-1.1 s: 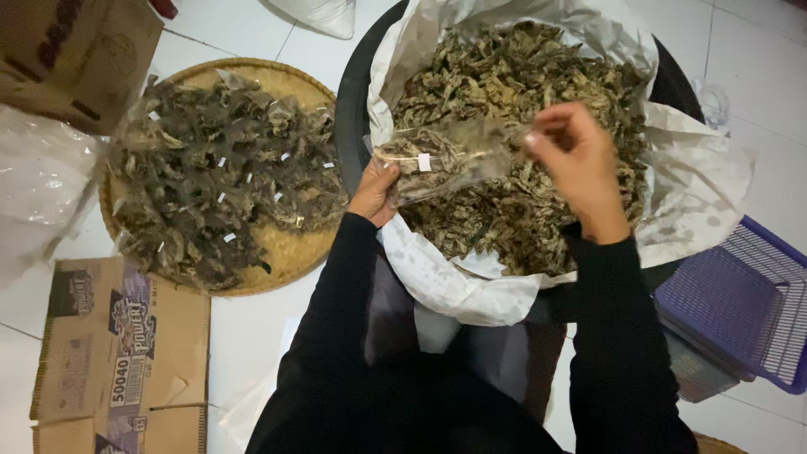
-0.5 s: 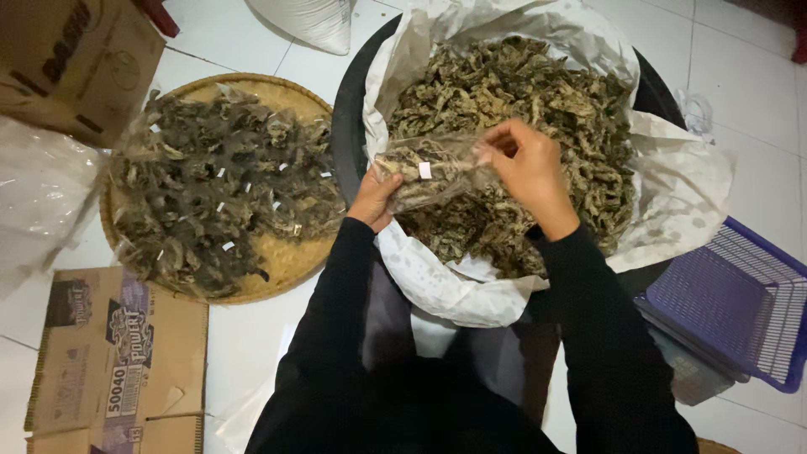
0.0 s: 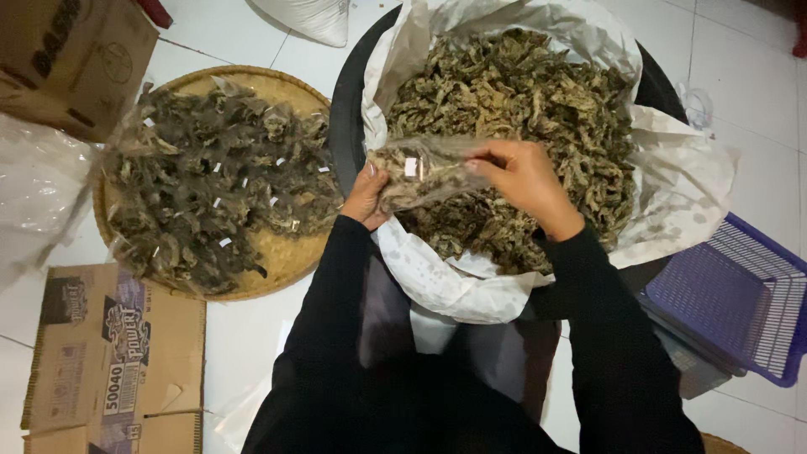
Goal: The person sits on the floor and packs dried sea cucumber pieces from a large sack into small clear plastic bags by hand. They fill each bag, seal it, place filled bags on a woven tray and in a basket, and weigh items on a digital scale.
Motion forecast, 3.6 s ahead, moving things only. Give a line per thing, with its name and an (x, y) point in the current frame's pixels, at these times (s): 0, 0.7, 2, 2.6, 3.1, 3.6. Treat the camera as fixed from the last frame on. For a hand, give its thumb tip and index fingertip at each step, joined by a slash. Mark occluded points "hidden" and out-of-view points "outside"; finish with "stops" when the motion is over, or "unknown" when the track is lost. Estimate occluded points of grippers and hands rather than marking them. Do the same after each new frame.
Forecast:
small clear plastic bag of dried sea cucumber: (426, 172) (447, 201) (710, 334) (679, 305) (679, 305) (649, 294)
left hand: (391, 169)/(396, 151) (395, 187)/(412, 175) (436, 213)/(434, 197) stops
right hand: (474, 164)/(468, 151) (497, 175)/(508, 163) (758, 357)/(779, 374) (729, 337)/(765, 339) (711, 314)/(726, 313) (643, 289)/(663, 286)

